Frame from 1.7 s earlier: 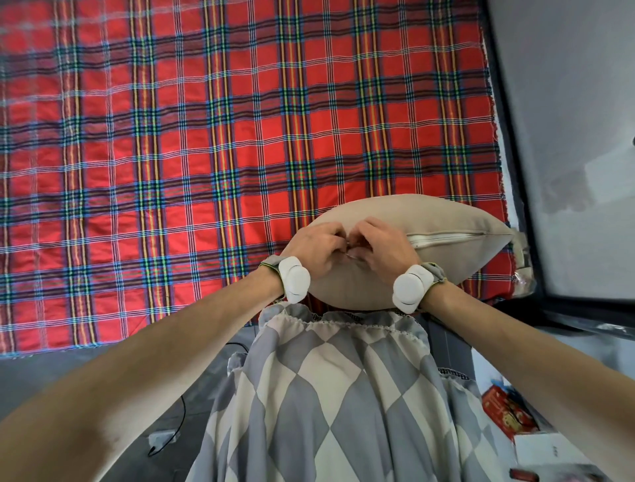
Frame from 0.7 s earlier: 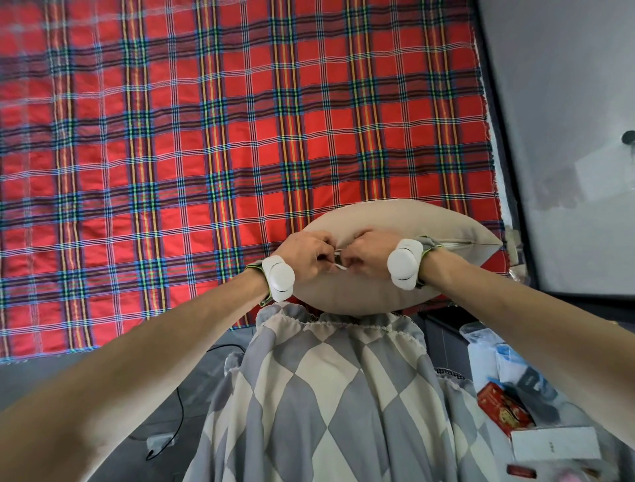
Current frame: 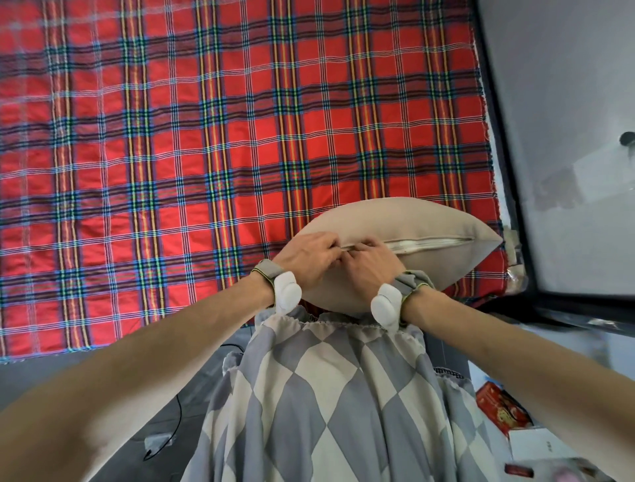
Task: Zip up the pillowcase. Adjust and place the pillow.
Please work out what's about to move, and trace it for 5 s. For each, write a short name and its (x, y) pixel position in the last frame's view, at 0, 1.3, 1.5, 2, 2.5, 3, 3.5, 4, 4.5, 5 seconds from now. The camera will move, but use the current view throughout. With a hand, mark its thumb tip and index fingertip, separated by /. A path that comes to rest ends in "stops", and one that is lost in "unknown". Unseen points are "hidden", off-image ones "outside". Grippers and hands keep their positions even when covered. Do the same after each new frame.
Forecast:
beige pillow with white logo: (389, 253) (385, 257) (389, 255) (390, 255) (387, 255) (385, 259) (386, 261) (376, 252) (384, 250) (338, 138)
left hand: (332, 260)/(329, 262) (338, 263)/(329, 267) (340, 258)/(330, 260) (313, 265)/(310, 228) (286, 258)/(280, 247) (284, 287)/(302, 263) (285, 278)/(299, 258) (289, 248)/(279, 252) (319, 219)/(298, 234) (251, 165)/(244, 187)
right hand: (345, 261)/(338, 252) (347, 262)/(355, 275) (343, 256)/(354, 268) (332, 257)/(345, 271) (310, 261)/(314, 269) (304, 262)/(308, 277) (283, 265)/(292, 278) (433, 222)/(476, 214) (444, 214)/(478, 207) (417, 91)/(436, 100)

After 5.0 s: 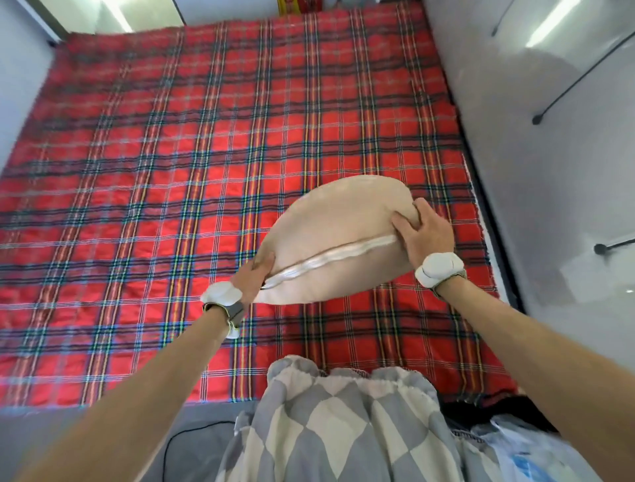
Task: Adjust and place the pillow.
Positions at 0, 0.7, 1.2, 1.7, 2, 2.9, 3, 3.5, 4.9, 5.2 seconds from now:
beige pillow with white logo: (339, 240) (316, 271) (313, 267) stops
left hand: (274, 254)/(266, 269) (306, 301)/(300, 245) (304, 290)/(301, 238) (303, 285)/(295, 236) (301, 276)/(299, 227) (307, 268)/(294, 220) (308, 267)/(296, 219) (308, 268)/(295, 221) (297, 299)/(277, 248) (301, 304)/(285, 251)
right hand: (395, 213)/(409, 220) (330, 289)/(330, 243) (320, 262)/(309, 240) (324, 259)/(332, 221) (337, 240)/(337, 222) (339, 214)/(356, 228) (338, 216)/(353, 230) (347, 213)/(361, 222) (319, 285)/(342, 241) (341, 293)/(373, 281)

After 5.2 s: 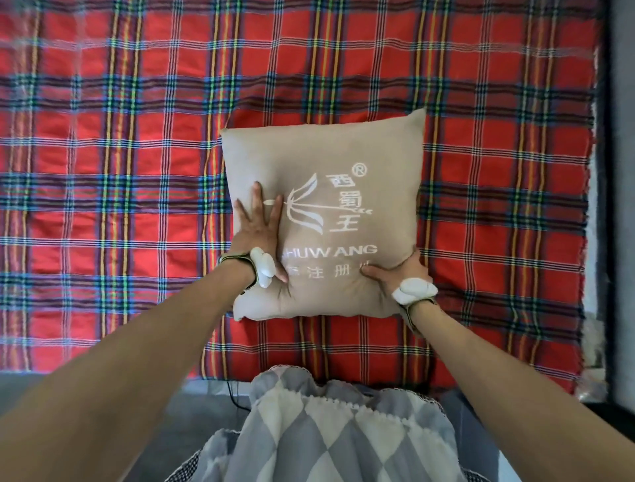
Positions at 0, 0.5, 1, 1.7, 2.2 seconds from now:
beige pillow with white logo: (324, 219) (325, 220) (333, 227) (491, 164) outside
left hand: (296, 280)/(274, 191) (276, 299)/(256, 275) (265, 295)/(245, 242) (399, 229)/(400, 213) outside/(600, 225)
right hand: (361, 270)/(410, 248) (359, 265)/(401, 250) (391, 309)/(401, 283) (617, 222)/outside outside

